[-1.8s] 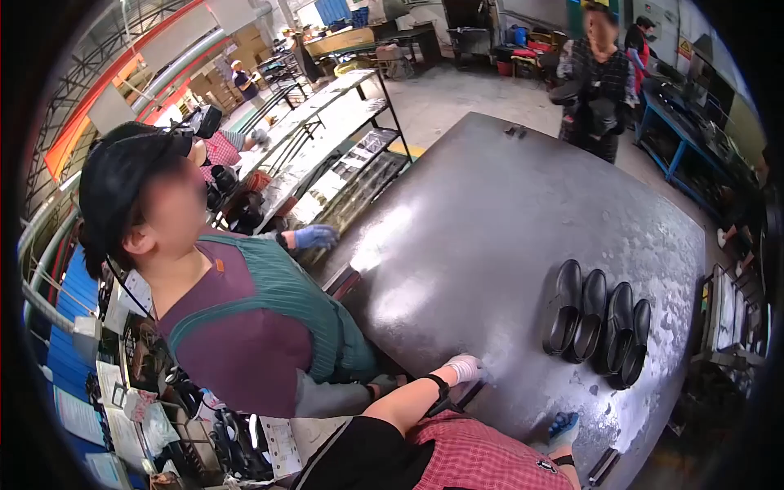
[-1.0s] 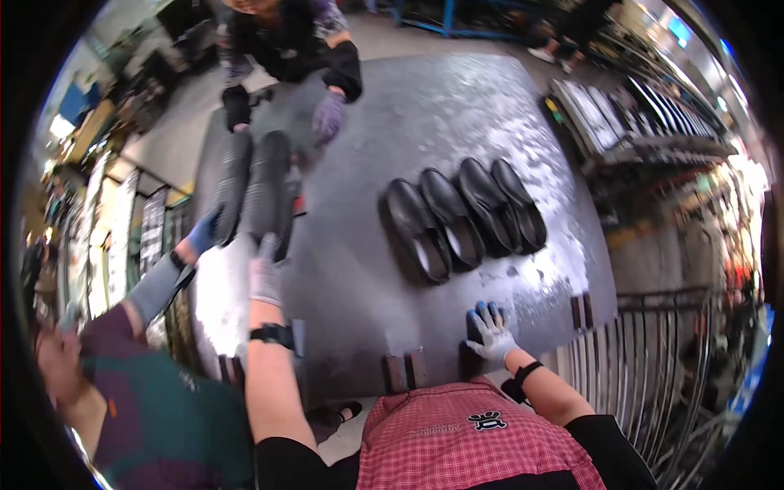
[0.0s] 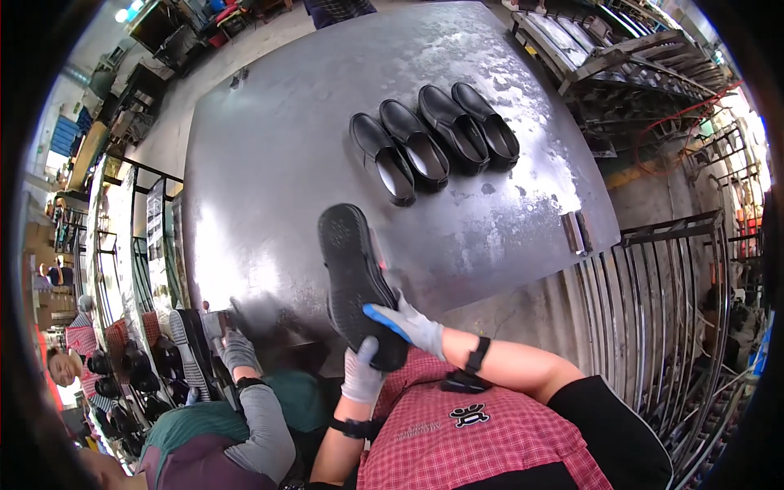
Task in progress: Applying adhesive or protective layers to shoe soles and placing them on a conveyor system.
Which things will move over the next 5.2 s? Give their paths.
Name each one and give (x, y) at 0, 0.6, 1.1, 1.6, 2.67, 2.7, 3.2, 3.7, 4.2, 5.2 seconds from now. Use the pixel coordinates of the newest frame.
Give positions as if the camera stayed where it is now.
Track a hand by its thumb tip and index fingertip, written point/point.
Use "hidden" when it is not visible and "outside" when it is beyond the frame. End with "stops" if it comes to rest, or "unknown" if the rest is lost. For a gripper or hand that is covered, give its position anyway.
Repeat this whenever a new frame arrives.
black loafer with rubber sole: (359, 284) (365, 299) (371, 352) (396, 432) (305, 225) (305, 225) (305, 225) hidden hidden hidden
black leather shoe upper: (453, 129) (453, 129) (453, 129) (453, 129) (453, 129) (453, 129) (444, 129) (461, 199) (472, 175) (579, 168)
black leather shoe upper: (486, 125) (486, 125) (486, 125) (486, 125) (486, 125) (486, 125) (483, 126) (515, 198) stops
metal shoe last: (382, 267) (368, 263) (351, 259) (369, 306) (454, 233) (465, 232) (562, 153) (565, 206) (568, 207) hidden
left hand: (371, 341)/(374, 321) (338, 235)/(364, 236) (344, 308)/(358, 297) (363, 388)/(367, 362) (374, 206)/(377, 189) (391, 200)/(395, 182) (500, 173)/(477, 162) (474, 258)/(447, 248) (476, 210)/(457, 209) (615, 208)/(609, 208)
right hand: (374, 314)/(376, 284) (349, 233)/(338, 226) (358, 289)/(340, 280) (392, 417)/(374, 377) (506, 234)/(484, 194) (521, 231)/(499, 191) (583, 208)/(590, 166) (574, 266)/(583, 245) (585, 264)/(586, 254) (610, 249)/(613, 234)

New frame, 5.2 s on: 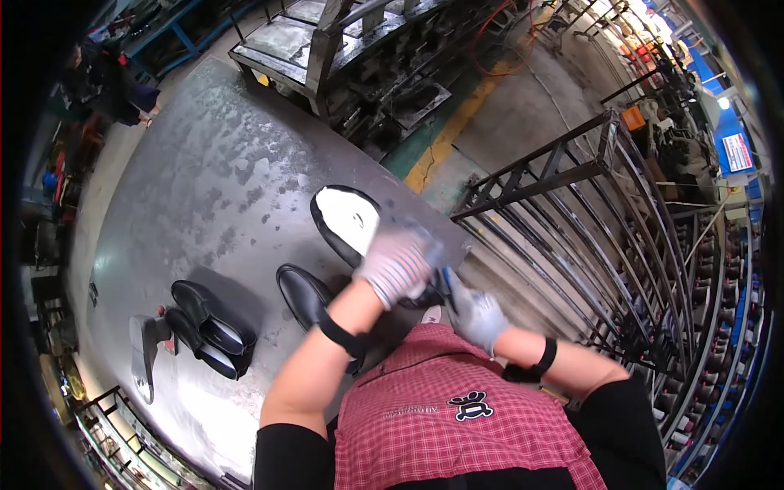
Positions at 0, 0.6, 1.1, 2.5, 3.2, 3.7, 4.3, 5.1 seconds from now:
black leather shoe upper: (196, 343) (196, 343) (186, 345) (222, 382) stops
black leather shoe upper: (213, 318) (213, 318) (208, 322) (232, 360) stops
black leather shoe upper: (355, 233) (373, 242) (383, 245) (207, 112) stops
black leather shoe upper: (309, 304) (309, 304) (309, 304) (309, 304) (316, 315) (292, 263) (338, 233) (353, 255)
metal shoe last: hidden hidden (377, 271) (239, 149) stops
metal shoe last: (145, 354) (145, 354) (145, 354) (329, 220) (380, 258) (357, 266) (379, 280) hidden
left hand: (427, 252)/(422, 249) (464, 272)/(448, 266) (215, 318)/(193, 318) (330, 230)/(335, 220) (338, 358)/(364, 362) (287, 321)/(277, 312) (336, 209)/(347, 205) (453, 282)/(444, 260)
right hand: (445, 301)/(444, 273) (452, 275)/(435, 266) (423, 312)/(412, 273) (378, 281)/(357, 231) (432, 317)/(431, 301) (387, 312)/(377, 284) (375, 265)/(379, 253) (453, 264)/(436, 256)

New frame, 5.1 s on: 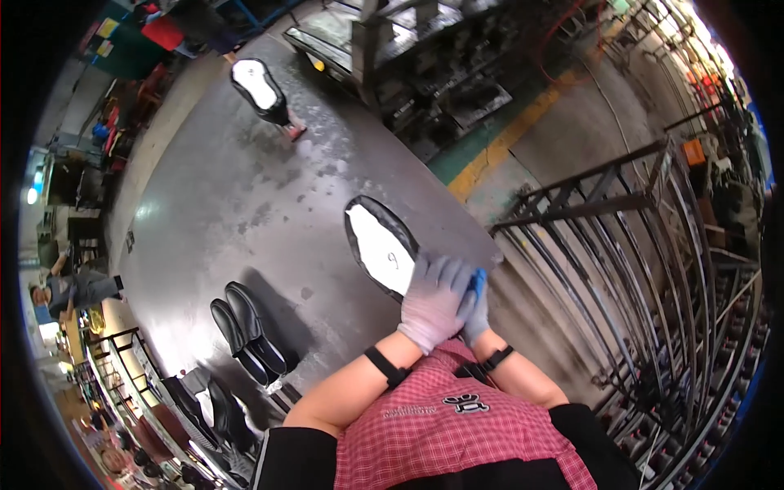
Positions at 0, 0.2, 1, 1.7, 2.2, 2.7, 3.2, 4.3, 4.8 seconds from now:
black leather shoe upper: (257, 328) (257, 328) (257, 328) (257, 328) (319, 349) (321, 317) (319, 233) (380, 248) (412, 262)
black leather shoe upper: (382, 247) (407, 262) (225, 126) (233, 110) stops
metal shoe last: hidden hidden (181, 330) (283, 250) (398, 240) (420, 261) (380, 257) hidden hidden
left hand: (473, 295)/(469, 272) (327, 285)/(303, 269) (202, 339)/(212, 326) (290, 263)/(299, 248) (305, 386)/(303, 391) (321, 369)/(318, 354) (301, 288)/(295, 276) (471, 290)/(459, 278) (257, 291)/(239, 291)
right hand: (482, 276)/(467, 264) (447, 343)/(446, 311) (257, 187)/(243, 141) (327, 273)/(294, 242) (432, 308)/(434, 251) (453, 329)/(453, 312) (406, 304)/(413, 268) (459, 305)/(463, 290) (446, 339)/(467, 293)

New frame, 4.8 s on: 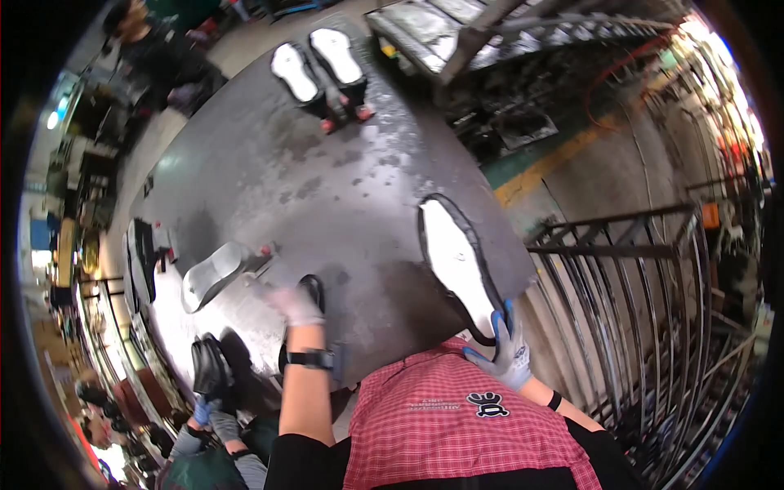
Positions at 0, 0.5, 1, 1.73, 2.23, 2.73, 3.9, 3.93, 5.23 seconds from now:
black leather shoe upper: (310, 298) (310, 298) (310, 298) (314, 309) (373, 236) (366, 198) (435, 242) (440, 240) (244, 112)
black leather shoe upper: (461, 267) (321, 182) (216, 145) stops
metal shoe last: (218, 274) (219, 271) (320, 220) (460, 262) (446, 264) (419, 232) hidden hidden (269, 154)
left hand: (284, 272)/(262, 269) (205, 284)/(222, 267) (312, 280)/(309, 270) (313, 357)/(309, 346) (341, 277)/(344, 269) (351, 240)/(317, 223) (508, 302)/(500, 288) (508, 301)/(502, 286) (170, 286)/(177, 270)
right hand: (472, 346)/(502, 304) (360, 233)/(361, 173) (407, 263)/(385, 223) (471, 330)/(493, 279) (467, 329)/(476, 304) (434, 262)/(443, 258) (487, 296)/(489, 287) (490, 294)/(490, 285) (352, 236)/(347, 207)

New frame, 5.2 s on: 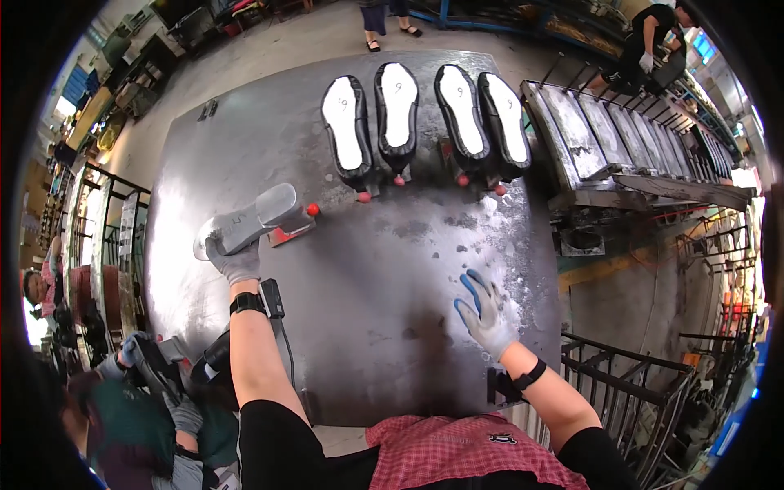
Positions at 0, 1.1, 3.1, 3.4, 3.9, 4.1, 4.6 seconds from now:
metal shoe last: (247, 222) hidden (530, 358) (530, 358) (505, 340) (501, 348) (523, 353)
black leather shoe upper: hidden hidden (505, 474) (478, 373) (464, 338) (452, 338) (505, 322)
black leather shoe upper: hidden hidden outside (440, 389) (461, 380) stops
black leather shoe upper: hidden hidden (416, 473) (376, 348) stops
black leather shoe upper: hidden hidden (370, 462) (333, 337) (326, 331) stops
left hand: (212, 236)/(224, 220) (556, 415)/(555, 413) outside (377, 393)/(366, 384) (443, 382)/(440, 385) (440, 378)/(439, 375) (461, 357)/(436, 329)
right hand: (459, 304)/(467, 275) (491, 409)/(532, 375) outside/(491, 472) (443, 395)/(452, 373) (491, 393)/(498, 380) (494, 406)/(512, 386) (514, 387)/(524, 371)

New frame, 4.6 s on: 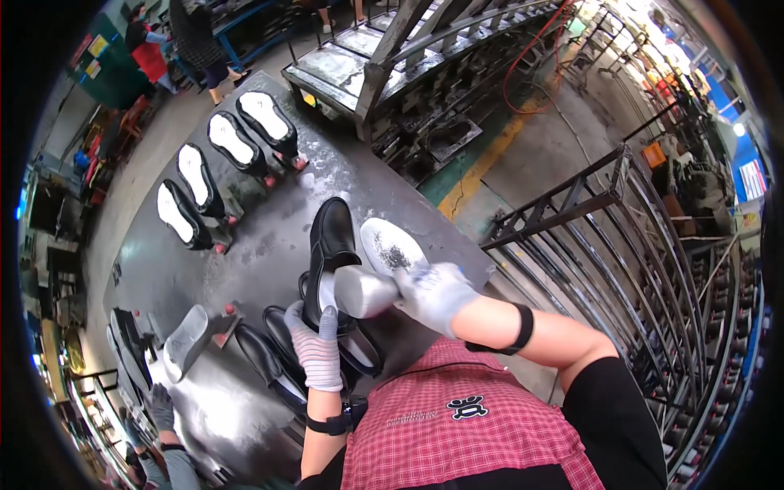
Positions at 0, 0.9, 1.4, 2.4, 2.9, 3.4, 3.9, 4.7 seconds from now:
metal shoe last: (382, 267) hidden hidden (339, 189) stops
metal shoe last: (187, 342) (187, 342) (187, 342) (327, 237) (413, 274) (414, 268) (374, 256) hidden
black leather shoe upper: (331, 257) (391, 271) (420, 270) (316, 137) stops
black leather shoe upper: (355, 347) (355, 347) (355, 347) (355, 347) (355, 347) (339, 315) (315, 253) (405, 252)
left hand: (330, 309)/(303, 302) (477, 297)/(464, 291) (215, 331)/(208, 330) (331, 241)/(341, 237) (412, 330)/(418, 339) (364, 357)/(374, 361) (324, 295)/(285, 287) (478, 293)/(469, 282)
right hand: (404, 300)/(406, 280) (461, 311)/(463, 300) (442, 340)/(446, 299) (382, 284)/(359, 242) (451, 335)/(464, 295) (446, 324)/(448, 307) (390, 285)/(392, 273) (468, 314)/(475, 292)

